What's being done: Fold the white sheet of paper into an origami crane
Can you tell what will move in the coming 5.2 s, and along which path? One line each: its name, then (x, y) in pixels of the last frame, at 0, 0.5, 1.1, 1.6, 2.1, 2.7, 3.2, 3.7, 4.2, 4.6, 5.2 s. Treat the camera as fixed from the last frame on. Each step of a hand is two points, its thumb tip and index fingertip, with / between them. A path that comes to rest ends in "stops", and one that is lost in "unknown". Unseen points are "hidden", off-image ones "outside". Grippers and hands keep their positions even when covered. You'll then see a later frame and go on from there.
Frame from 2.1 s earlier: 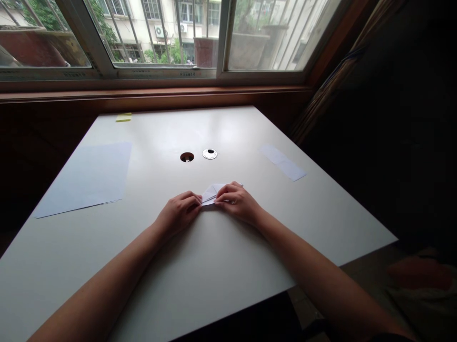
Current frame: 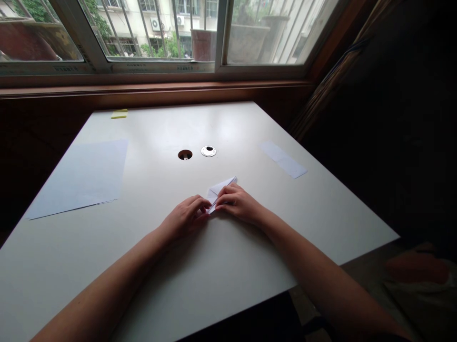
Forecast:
right hand: (217, 208)/(216, 209) (221, 206)/(222, 207) (218, 201)/(221, 202) (218, 204)/(221, 203) (218, 202)/(222, 203) (221, 200)/(225, 202) stops

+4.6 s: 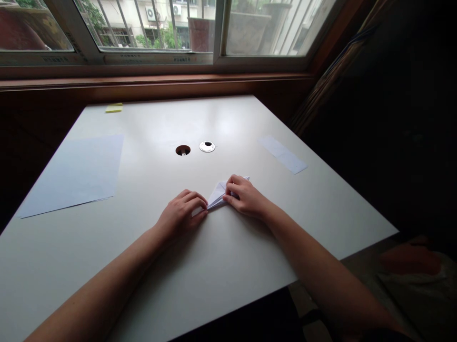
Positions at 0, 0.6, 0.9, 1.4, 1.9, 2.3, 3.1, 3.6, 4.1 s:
left hand: (205, 211)/(206, 211) (203, 211)/(203, 214) (200, 213)/(202, 215) (208, 212)/(205, 213) (208, 212)/(206, 212) (206, 213)/(205, 215) (203, 215)/(219, 211) (205, 218)/(216, 218) (199, 217)/(210, 219)

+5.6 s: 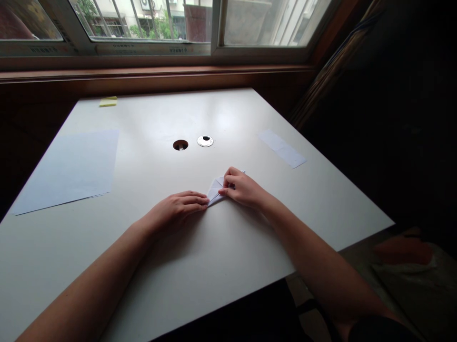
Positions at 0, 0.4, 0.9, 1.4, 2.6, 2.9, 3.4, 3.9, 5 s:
left hand: (196, 211)/(213, 210) (203, 211)/(222, 201) (198, 211)/(220, 201) (199, 214)/(218, 199) (205, 207)/(206, 209) (204, 206)/(205, 209) (206, 205)/(210, 201) (205, 208)/(217, 201) (204, 211)/(216, 204)

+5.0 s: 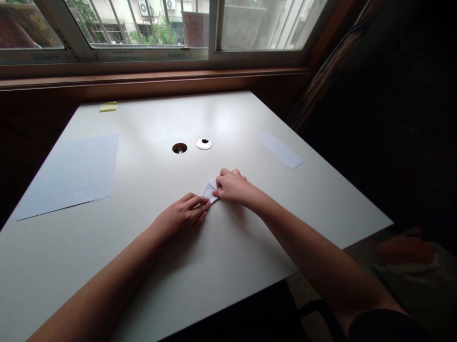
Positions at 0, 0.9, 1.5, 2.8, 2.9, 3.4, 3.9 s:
left hand: (203, 214)/(215, 206) (193, 212)/(211, 210) (192, 211)/(216, 208) (195, 214)/(214, 211) stops
right hand: (213, 192)/(219, 192) (213, 192)/(219, 193) (213, 192)/(219, 192) (220, 189)/(227, 189) (222, 188)/(227, 188) (222, 193)/(224, 192) (219, 190)/(224, 191)

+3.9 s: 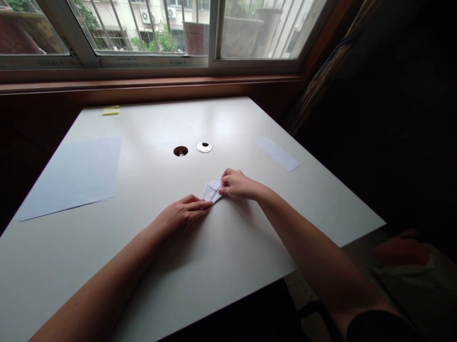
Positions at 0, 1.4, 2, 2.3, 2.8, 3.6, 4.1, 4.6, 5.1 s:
left hand: (199, 215)/(214, 211) (199, 216)/(214, 206) (199, 216)/(215, 207) (200, 217)/(214, 206) (203, 217)/(217, 210) (199, 218)/(215, 217) (198, 220)/(214, 223) (198, 222)/(212, 221) (199, 225)/(213, 229)
right hand: (219, 191)/(224, 192) (220, 193)/(223, 192) (235, 179)/(236, 180) (227, 204)/(216, 198) (225, 208)/(213, 197) (224, 210)/(212, 201) stops

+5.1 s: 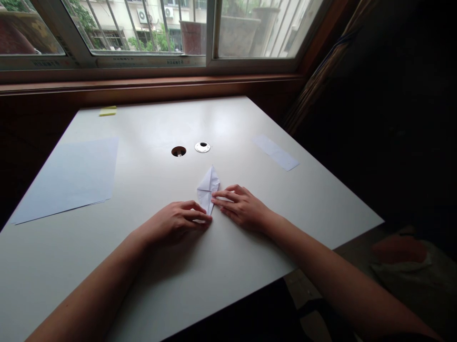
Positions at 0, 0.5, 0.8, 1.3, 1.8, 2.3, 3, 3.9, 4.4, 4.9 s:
folded white origami paper: (209, 192) (209, 191) (209, 192) (208, 192) (214, 200) (214, 201) (213, 201) (205, 196) stops
left hand: (198, 227)/(212, 230) (200, 220)/(216, 213) (201, 220)/(215, 215) (202, 220)/(214, 216) (201, 228)/(210, 227) (201, 228)/(211, 230) (202, 226)/(207, 230) (204, 224)/(219, 217) stops
right hand: (223, 210)/(210, 201) (223, 211)/(211, 202) (225, 207)/(213, 197) (230, 194)/(221, 183) (227, 205)/(226, 200) (223, 203)/(227, 204) (221, 200)/(226, 194) (223, 199)/(212, 193) (221, 197)/(211, 189) (222, 194)/(209, 186)

